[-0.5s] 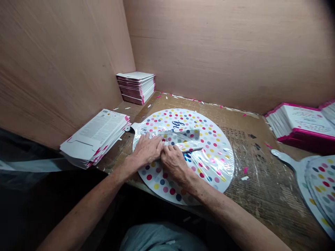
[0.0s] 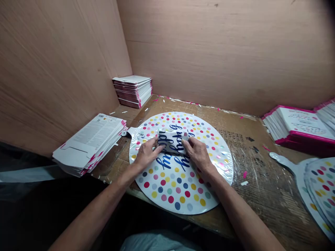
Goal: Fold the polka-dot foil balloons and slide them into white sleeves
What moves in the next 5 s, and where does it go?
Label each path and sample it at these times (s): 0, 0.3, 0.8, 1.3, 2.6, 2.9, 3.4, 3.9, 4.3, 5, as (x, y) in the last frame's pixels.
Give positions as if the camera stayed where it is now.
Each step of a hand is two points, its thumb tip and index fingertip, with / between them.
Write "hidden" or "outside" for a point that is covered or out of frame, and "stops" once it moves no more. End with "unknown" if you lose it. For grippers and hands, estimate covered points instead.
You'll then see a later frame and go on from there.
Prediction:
polka-dot foil balloon: (173, 142) (167, 143) (176, 149) (185, 162) (177, 174) (181, 169) (186, 186) hidden hidden hidden
white paper sleeve: (89, 141) (89, 141) (88, 141) hidden (156, 141) (169, 130) (170, 140) (179, 152) (207, 180) (208, 186)
left hand: (162, 147)/(162, 141) (156, 145)/(152, 139) (112, 141)/(104, 138) unknown
right hand: (183, 141)/(186, 148) (176, 134)/(180, 139) (175, 143)/(178, 141) (186, 149)/(189, 151) (181, 152)/(184, 160) (188, 155)/(190, 150) (187, 203)/(180, 175) unknown

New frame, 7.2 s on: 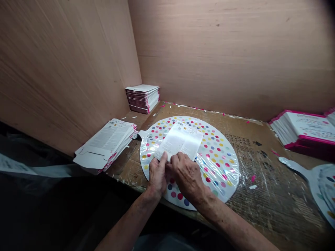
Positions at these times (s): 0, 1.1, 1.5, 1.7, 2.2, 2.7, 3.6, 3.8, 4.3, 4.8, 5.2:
white paper sleeve: (181, 143) (143, 88) stops
polka-dot foil balloon: (189, 159) (189, 155) (194, 159) (194, 159) (187, 158) (203, 155) (202, 160) (205, 154) (206, 134) (202, 136) (219, 143)
left hand: (166, 152)/(165, 162) (153, 153)/(151, 146) (163, 178)/(164, 166) (147, 150)/(151, 147) (153, 146)/(151, 139) (195, 184)/(186, 167) (201, 149)/(199, 141) (192, 144)/(194, 144) (184, 137)/(178, 130) (193, 141)/(186, 131) (192, 135)/(185, 128)
right hand: (172, 160)/(173, 166) (152, 145)/(154, 150) (143, 147)/(143, 147) (151, 140)/(152, 147) (195, 146)/(197, 150) (205, 154)/(204, 144) (230, 196)/(214, 177) (228, 167)/(216, 170) (228, 139)/(229, 142) (216, 149)/(219, 136) (229, 163)/(225, 163)

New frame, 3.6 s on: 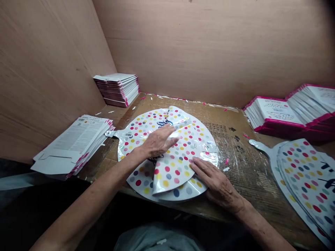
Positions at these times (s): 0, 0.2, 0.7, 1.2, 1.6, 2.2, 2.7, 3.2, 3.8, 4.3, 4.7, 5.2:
polka-dot foil balloon: (181, 152) (184, 146) (186, 125) (182, 128) (198, 134) (165, 156) (150, 142) (155, 142) (155, 139) (154, 141) (157, 143) (167, 150)
left hand: (177, 141)/(177, 134) (169, 137)/(173, 137) (164, 131)/(158, 124) (173, 133)/(167, 124) (171, 128)/(165, 121) (149, 168)/(154, 163) (139, 148)/(133, 142) (150, 148)/(148, 137) (143, 150)/(148, 146) (145, 141)/(137, 132) (138, 143)/(129, 133) (90, 146)/(90, 150)
right hand: (205, 183)/(191, 167) (203, 156)/(194, 160) (205, 129)/(207, 131) (195, 139)/(197, 126) (207, 151)/(203, 152) (177, 168)/(167, 157) (160, 139)/(168, 144) (158, 142)/(160, 140) (169, 144)/(168, 148) (164, 134)/(167, 137) (155, 138)/(158, 134) (167, 142)/(168, 142)

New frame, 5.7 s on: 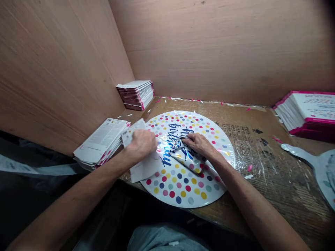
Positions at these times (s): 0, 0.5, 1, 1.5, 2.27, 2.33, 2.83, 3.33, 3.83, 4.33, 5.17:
polka-dot foil balloon: (188, 155) (196, 182) (199, 187) (194, 185) (184, 163) (182, 160) (182, 171) hidden hidden hidden hidden
white paper sleeve: (141, 151) (167, 153) (170, 153) (167, 146) (172, 127) (170, 129) (171, 136) (177, 144) (196, 176) (199, 179) (198, 175)
left hand: (161, 137)/(150, 142) (174, 172)/(164, 154) (178, 172)/(172, 158) (171, 164)/(172, 166) (176, 151)/(166, 140) (172, 147)/(167, 143) (152, 139)/(183, 138) (167, 141)/(185, 146) (198, 173)/(200, 163) (200, 177)/(203, 166) (193, 231)/(193, 205)
right hand: (184, 139)/(189, 145) (190, 163)/(198, 169) (195, 170)/(199, 175) (192, 165)/(192, 158) (189, 146)/(191, 146) (185, 152)/(191, 140) (184, 188)/(177, 168) (178, 170)/(173, 160) (204, 196)/(200, 191) (195, 195)/(200, 196) (210, 220)/(206, 209)

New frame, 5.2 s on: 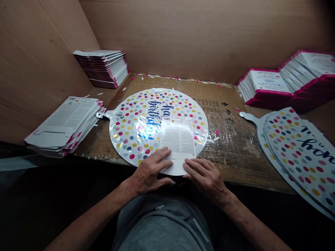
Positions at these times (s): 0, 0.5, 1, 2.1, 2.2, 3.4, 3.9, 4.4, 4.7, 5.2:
white paper sleeve: (177, 144) (188, 144) (161, 122) (97, 57) (98, 52) stops
polka-dot foil balloon: (158, 128) (158, 128) (158, 128) (158, 128) (158, 128) (164, 133) (155, 130) (169, 132) (172, 128) (175, 134)
left hand: (174, 185)/(173, 167) (173, 153)/(167, 148) unknown
right hand: (187, 174)/(184, 167) (187, 175)/(185, 162) (159, 139)/(162, 139) unknown

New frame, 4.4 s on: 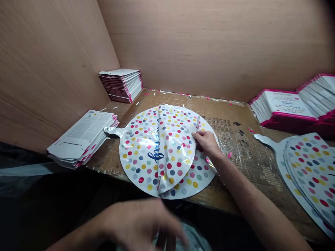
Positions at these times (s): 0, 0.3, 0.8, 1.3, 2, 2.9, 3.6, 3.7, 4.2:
polka-dot foil balloon: (178, 148) (182, 145) (184, 150) (189, 146) (190, 145) (188, 123) (184, 125) (181, 125) (185, 124)
left hand: (181, 249)/(180, 236) (194, 168)/(184, 148) (180, 235)/(176, 231) (182, 175)/(172, 184) (177, 152)/(168, 177) (160, 132)/(160, 131) (172, 128)/(168, 119) (171, 128)/(166, 118) (172, 125)/(169, 118)
right hand: (191, 134)/(195, 138) (201, 136)/(201, 135) (189, 142)/(187, 132) (192, 141)/(189, 132) (208, 162)/(218, 145) (209, 130)/(209, 131) (194, 137)/(195, 125) (194, 133)/(199, 121) (192, 134)/(188, 125)

